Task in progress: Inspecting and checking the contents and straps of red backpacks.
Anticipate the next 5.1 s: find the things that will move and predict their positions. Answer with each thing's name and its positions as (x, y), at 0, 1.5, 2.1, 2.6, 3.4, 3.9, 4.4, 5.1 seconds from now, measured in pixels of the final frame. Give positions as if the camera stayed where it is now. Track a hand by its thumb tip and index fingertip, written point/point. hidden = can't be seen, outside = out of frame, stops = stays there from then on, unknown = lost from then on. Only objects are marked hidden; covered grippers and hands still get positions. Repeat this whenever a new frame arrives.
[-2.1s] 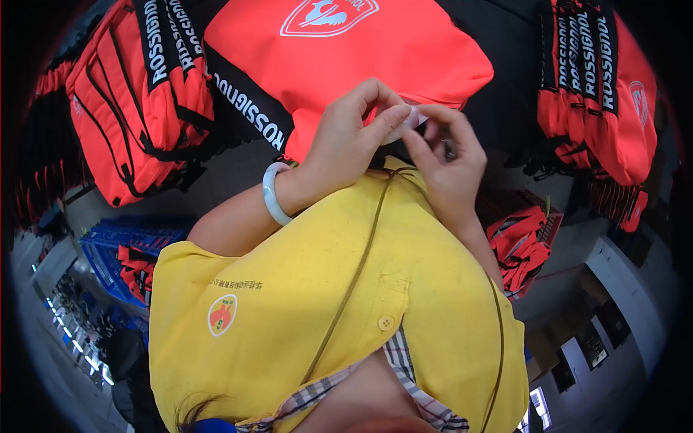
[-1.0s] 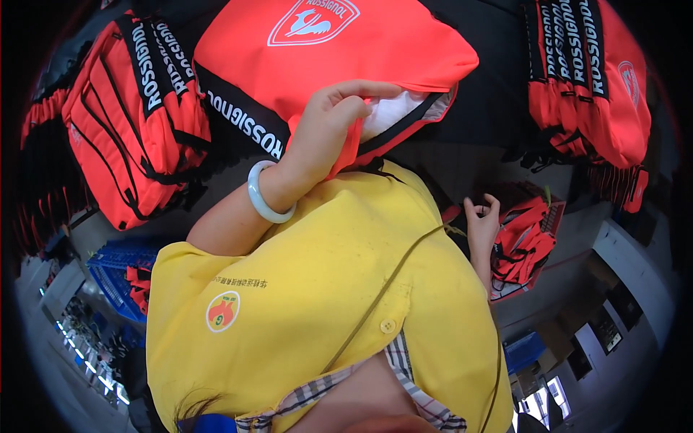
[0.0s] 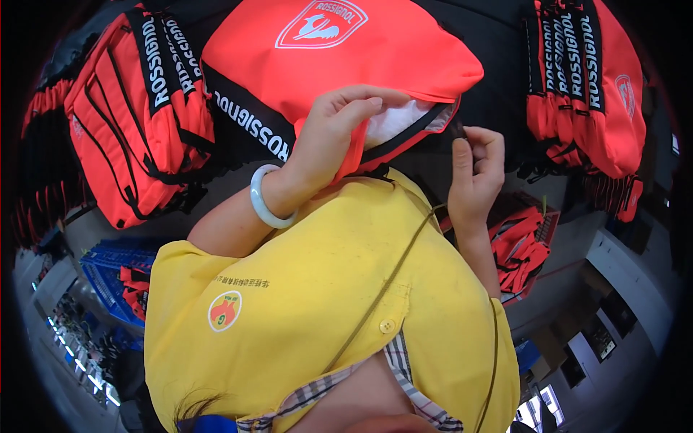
red Rossignol backpack: (338, 74) (327, 53) (314, 25) (321, 39) (344, 47) (332, 47) (336, 50) (329, 53)
small black thread snips: (459, 132) (464, 88) (484, 56) (487, 53) hidden hidden hidden hidden
left hand: (376, 102)/(404, 100) (321, 124)/(317, 67) (299, 49)/(297, 28) (338, 88)/(342, 101) (266, 30)/(285, 32) (273, 50)/(297, 44) (271, 51)/(293, 45) (289, 43)/(313, 48)
right hand: (450, 135)/(463, 133) (433, 63)/(442, 86) (453, 27)/(456, 46) (463, 33)/(457, 52) (385, 71)/(384, 62) (351, 59)/(361, 53) (373, 62)/(373, 53) (601, 263)/(553, 248)

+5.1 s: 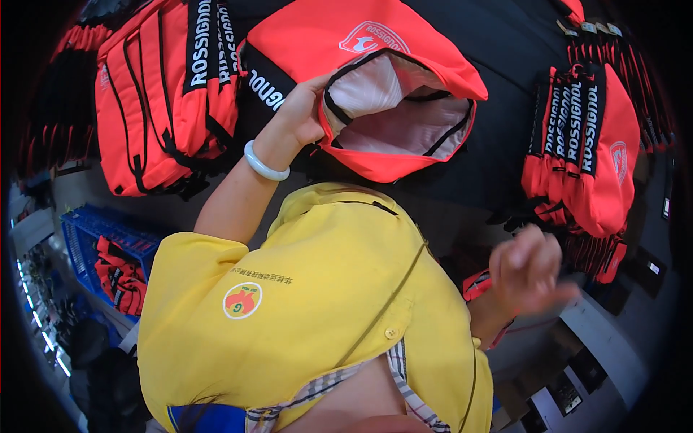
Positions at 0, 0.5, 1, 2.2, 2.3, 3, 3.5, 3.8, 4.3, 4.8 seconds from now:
red Rossignol backpack: (366, 84) (368, 92) (372, 94) (388, 90) (389, 90) (437, 108) (440, 101) (436, 102) (424, 106) (399, 100)
left hand: (334, 66)/(354, 76) (347, 85)/(367, 90) (352, 93)/(367, 97) (327, 66)/(323, 73) (324, 58)/(318, 54) (480, 86)/(484, 95) (451, 41)/(491, 70) (467, 61)/(493, 91) (461, 81)/(487, 96) (460, 117)/(481, 115)
right hand: (574, 295)/(532, 282) (589, 409)/(525, 422) (563, 431)/(527, 417) (474, 88)/(483, 86) (478, 78)/(488, 81) (524, 76)/(525, 92) (444, 197)/(441, 201) (406, 209)/(406, 210) (551, 245)/(557, 240) (500, 129)/(526, 128)

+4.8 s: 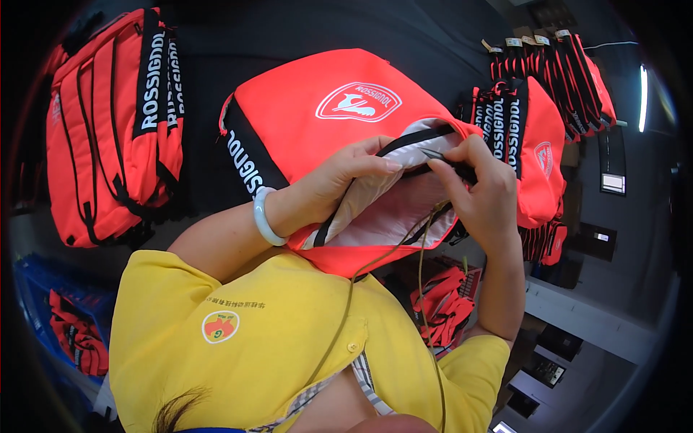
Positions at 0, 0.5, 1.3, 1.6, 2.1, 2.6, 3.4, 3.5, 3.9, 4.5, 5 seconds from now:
red Rossignol backpack: (344, 146) (335, 150) (335, 152) (334, 154) (337, 154) (361, 157) (356, 157) (347, 147) (323, 108) (313, 112) (327, 109)
small black thread snips: (450, 165) (435, 160) (424, 166) (422, 169) (489, 161) hidden hidden hidden hidden hidden hidden
left hand: (399, 158)/(414, 151) (395, 166)/(407, 159) (399, 181)/(404, 167) (401, 185)/(404, 170) (397, 176)/(403, 172) (362, 135)/(388, 157) (319, 225)/(329, 200) (327, 163)/(340, 143) (259, 196)/(257, 176) (281, 166)/(287, 190) (293, 140)/(317, 131)
right hand: (432, 162)/(454, 158) (414, 160)/(437, 152) (408, 172)/(430, 158) (410, 177)/(430, 161) (472, 155)/(486, 157) (488, 246)/(487, 248) (409, 210)/(396, 189) (411, 182)/(399, 161) (377, 201)/(379, 177) (349, 160)/(335, 164) (392, 161)/(366, 148)

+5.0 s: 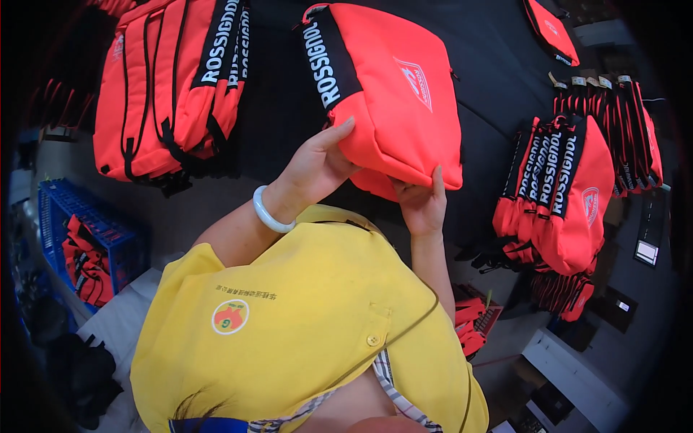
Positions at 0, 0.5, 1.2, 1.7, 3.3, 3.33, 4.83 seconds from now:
red Rossignol backpack: (388, 100) (383, 106) (383, 113) (385, 94) (354, 115) (354, 115) (448, 26)
left hand: (349, 119)/(374, 117) (362, 139)/(378, 134) (327, 158)/(327, 171) (321, 131)/(299, 95) (238, 116)/(254, 116) (238, 116)/(254, 116) outside
right hand: (442, 168)/(419, 150) (394, 181)/(387, 161) (460, 184)/(454, 174) (419, 188)/(406, 181) (449, 188)/(400, 167) (448, 187)/(398, 168) (552, 101)/(548, 97)

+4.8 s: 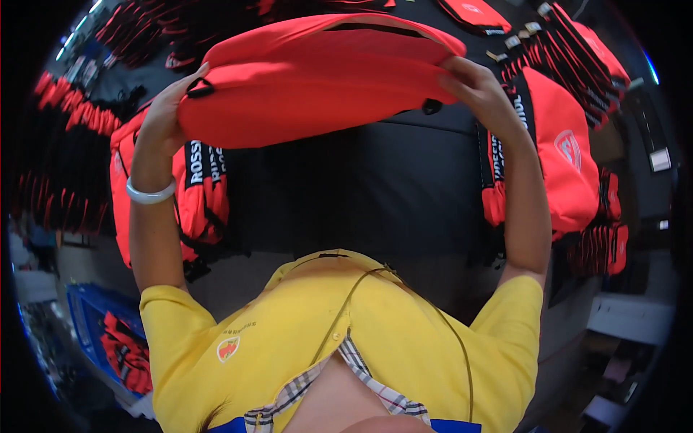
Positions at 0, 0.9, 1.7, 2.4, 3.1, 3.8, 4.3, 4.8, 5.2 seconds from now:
red Rossignol backpack: (323, 81) (311, 64) (308, 72) (316, 85) (309, 81) (318, 112) (331, 186) (324, 201) (314, 207)
left hand: (193, 71)/(211, 65) (207, 70)/(203, 61) (200, 39)/(197, 36) (186, 46)/(175, 54) (184, 44)/(171, 55) (221, 149)/(214, 123) (261, 238)/(268, 230) (218, 236)/(238, 236) (234, 238)/(245, 244)
right hand: (439, 82)/(441, 80) (428, 55)/(421, 56) (439, 51)/(433, 51) (405, 131)/(411, 108) (421, 74)/(412, 74) (434, 122)/(437, 110) (395, 248)/(386, 235) (430, 228)/(384, 226) (409, 240)/(408, 243)

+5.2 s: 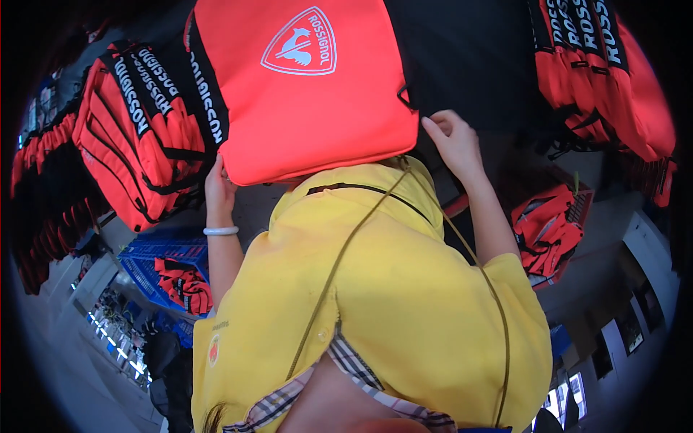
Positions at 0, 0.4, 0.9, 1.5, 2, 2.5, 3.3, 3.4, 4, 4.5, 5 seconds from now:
red Rossignol backpack: (303, 81) (308, 88) (300, 74) (300, 65) (300, 61) (93, 41) (201, 126) (199, 128) (258, 105) (269, 81) (244, 70)
left hand: (215, 154)/(232, 153) (232, 125)/(210, 117) (251, 119)/(227, 104) (364, 3)/outside outside/(348, 2) (106, 145)/(79, 149) (173, 124)/(186, 89) (185, 123)/(194, 88) (279, 137)/(257, 82) (206, 89)/(220, 66) (147, 60)/(170, 32)
right hand: (429, 114)/(430, 117) (413, 99)/(427, 81) (422, 10)/outside (407, 122)/(418, 122) (382, 18)/(400, 14) unknown

